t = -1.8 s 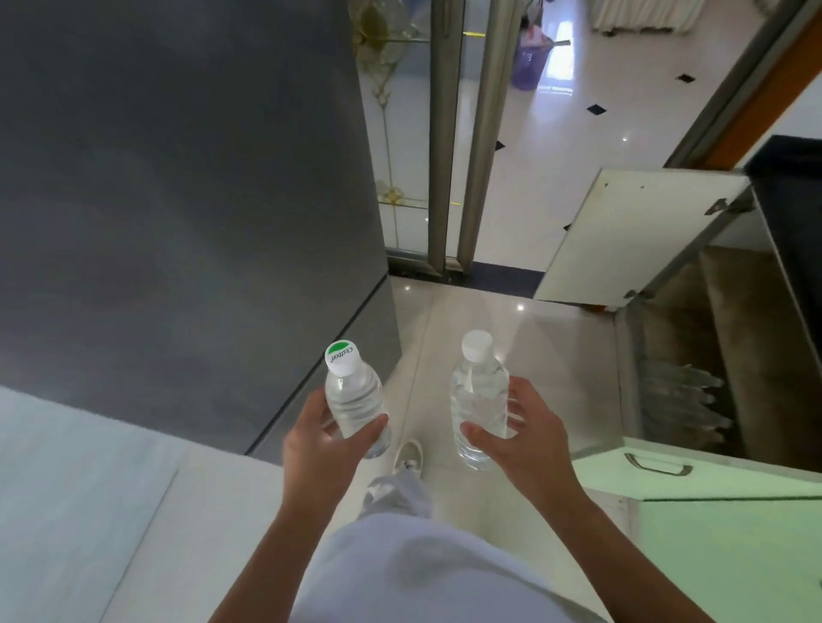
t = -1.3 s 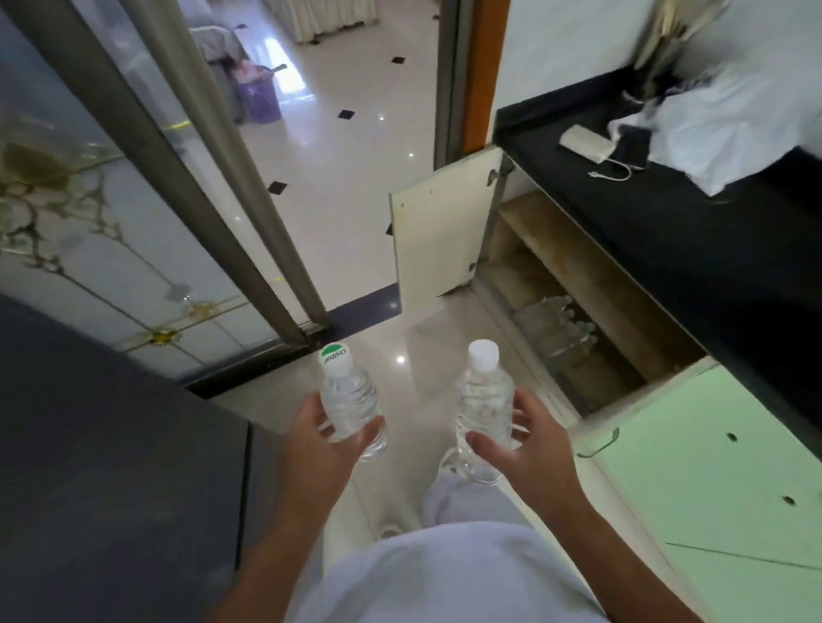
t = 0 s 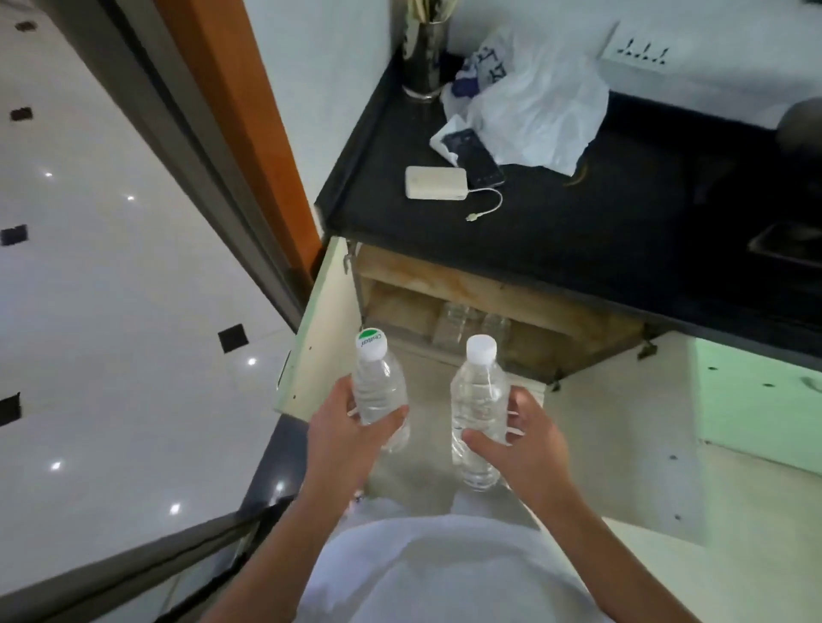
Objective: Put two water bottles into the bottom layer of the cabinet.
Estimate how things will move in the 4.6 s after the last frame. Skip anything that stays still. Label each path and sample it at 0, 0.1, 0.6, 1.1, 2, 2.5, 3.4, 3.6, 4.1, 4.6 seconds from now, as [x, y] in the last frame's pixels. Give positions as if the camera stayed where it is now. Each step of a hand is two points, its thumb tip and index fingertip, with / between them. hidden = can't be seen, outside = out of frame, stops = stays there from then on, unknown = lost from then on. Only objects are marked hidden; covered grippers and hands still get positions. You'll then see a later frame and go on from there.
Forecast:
clear water bottle with green-logo cap: [380, 390] [391, 380] [416, 381] [447, 368] [459, 342] [453, 350] [474, 352] [472, 341] [476, 333] [475, 328]
clear water bottle with white cap: [478, 412] [488, 418] [510, 401] [496, 382] [489, 350] [491, 354] [510, 357] [512, 356] [512, 351] [508, 347]
left hand: [407, 409]/[376, 382] [415, 399]/[386, 368] [439, 401]/[411, 372] [461, 382]/[447, 362] [461, 355]/[460, 336] [460, 359]/[456, 345] [480, 349]/[481, 349] [481, 341]/[476, 331] [487, 330]/[475, 328] [489, 328]/[473, 325]
right hand: [460, 435]/[488, 397] [471, 441]/[499, 409] [496, 413]/[518, 392] [486, 382]/[503, 373] [482, 352]/[491, 345] [484, 351]/[493, 349] [502, 351]/[511, 350] [504, 350]/[514, 349] [506, 343]/[519, 343] [501, 337]/[514, 338]

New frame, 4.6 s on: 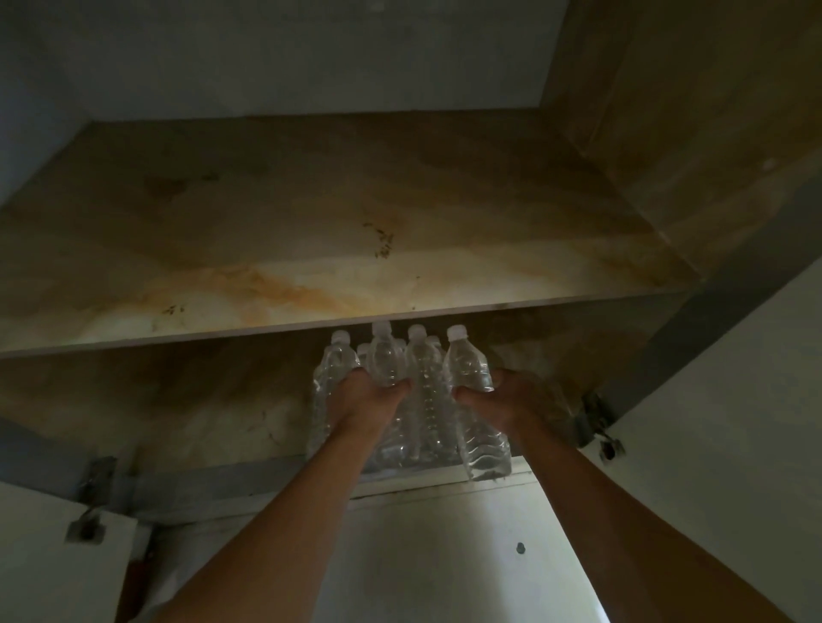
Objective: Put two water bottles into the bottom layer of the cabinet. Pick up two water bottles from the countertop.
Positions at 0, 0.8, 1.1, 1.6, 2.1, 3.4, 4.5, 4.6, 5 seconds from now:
clear water bottle with white cap: [475, 403] [477, 404] [476, 405] [473, 392] [495, 403] [485, 393] [491, 392] stops
left hand: [416, 377]/[383, 387] [411, 403]/[381, 365] [408, 411]/[382, 372] [411, 407]/[375, 364] [396, 402]/[357, 368] [378, 438]/[360, 403] unknown
right hand: [449, 387]/[478, 380] [451, 387]/[481, 386] [450, 388]/[474, 390] [456, 373]/[475, 385] [482, 401]/[498, 394] [484, 420]/[499, 400] unknown

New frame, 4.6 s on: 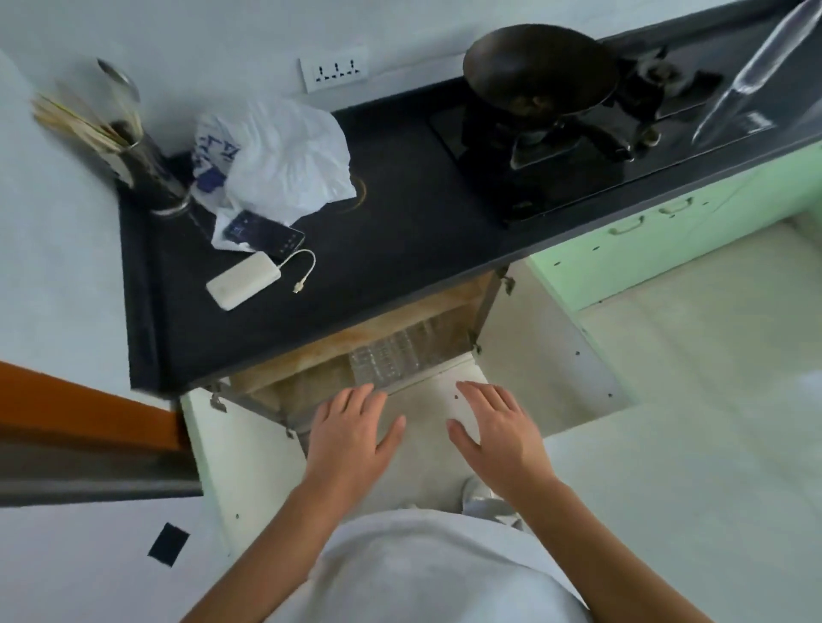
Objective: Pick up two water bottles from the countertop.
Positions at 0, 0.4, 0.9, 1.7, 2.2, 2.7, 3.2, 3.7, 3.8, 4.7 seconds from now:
left hand: [397, 413]/[380, 401] [519, 448]/[494, 415] [707, 492]/[678, 450] outside outside outside outside outside outside outside
right hand: [450, 417]/[459, 381] [609, 507]/[628, 474] [776, 589]/[794, 571] outside outside outside outside outside outside outside

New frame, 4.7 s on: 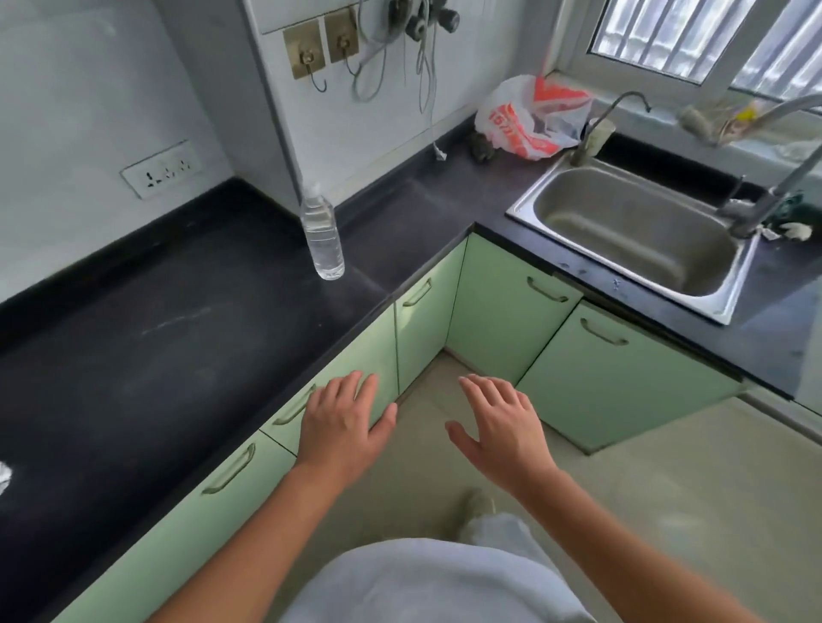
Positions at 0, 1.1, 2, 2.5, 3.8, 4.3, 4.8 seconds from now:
clear water bottle with white cap: [321, 233] [318, 226] [311, 279] [269, 525] outside outside outside
left hand: [387, 407]/[367, 388] [285, 329]/[266, 332] [281, 379]/[254, 393] outside outside outside outside
right hand: [448, 423]/[464, 386] [310, 244]/[326, 230] [309, 298]/[312, 277] [310, 534]/[264, 522] outside outside outside

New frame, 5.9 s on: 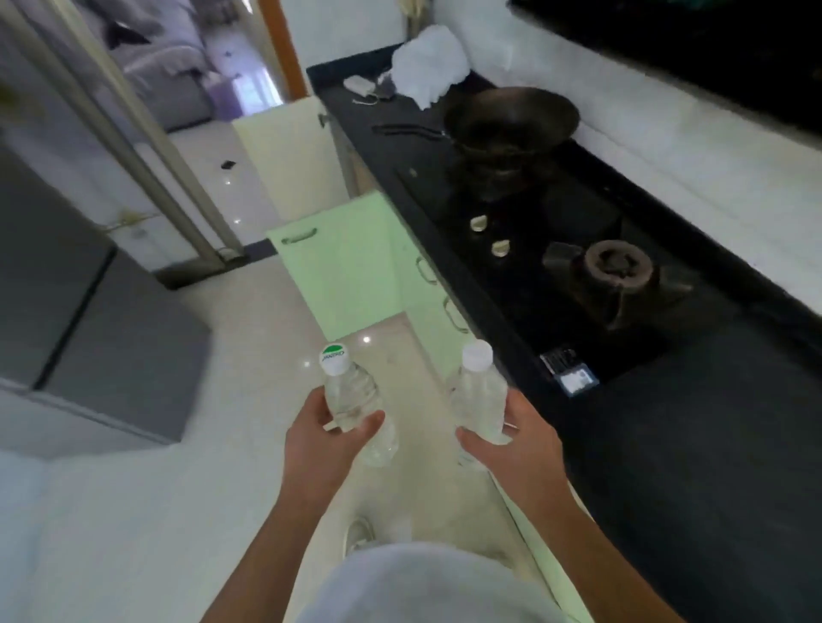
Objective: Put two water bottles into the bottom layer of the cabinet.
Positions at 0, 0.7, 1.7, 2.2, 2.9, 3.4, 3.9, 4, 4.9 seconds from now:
clear water bottle with white cap: [478, 405] [166, 401] [163, 231] [170, 172] [170, 126] [208, 97] [247, 108] [248, 112] [285, 99]
clear water bottle with green-logo cap: [357, 405] outside [62, 272] [86, 191] [106, 134] [164, 106] [239, 91] [246, 90] [279, 69]
left hand: [379, 418]/[358, 395] [32, 489]/outside [85, 271]/[62, 269] [99, 191]/[88, 191] [116, 136]/[103, 133] [171, 111]/[165, 105] [235, 94]/[246, 92] [241, 95]/[253, 90] [270, 78]/[286, 69]
right hand: [455, 434]/[477, 395] [155, 435]/[169, 397] [163, 250]/[164, 226] [162, 189]/[170, 169] [160, 134]/[174, 125] [199, 105]/[211, 95] [238, 112]/[248, 107] [238, 116]/[250, 112] [275, 94]/[293, 105]

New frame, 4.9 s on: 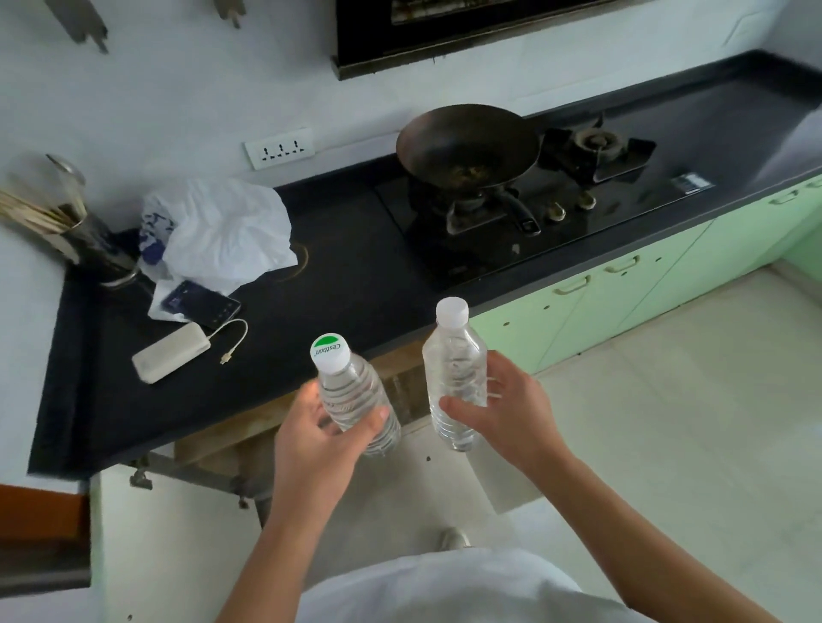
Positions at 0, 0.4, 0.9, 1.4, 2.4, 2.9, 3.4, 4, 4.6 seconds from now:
clear water bottle with white cap: [456, 375] [438, 372] [327, 440] [326, 467] [358, 419] [365, 428] [388, 414] [387, 405] [385, 404]
clear water bottle with green-logo cap: [356, 394] [322, 389] [210, 473] [233, 518] [328, 438] [332, 448] [333, 454] [323, 459] [302, 446]
left hand: [385, 415]/[355, 380] [349, 411]/[329, 371] [235, 485]/[215, 464] [253, 520]/[234, 517] [342, 445]/[327, 434] [341, 453]/[332, 441] [335, 440]/[334, 441] [329, 454]/[330, 447] [312, 441]/[302, 442]
right hand: [437, 401]/[462, 363] [411, 398]/[450, 355] [306, 469]/[338, 430] [314, 491]/[331, 461] [355, 434]/[359, 417] [359, 438]/[366, 427] [375, 417]/[389, 410] [378, 400]/[388, 402] [379, 427]/[389, 409]

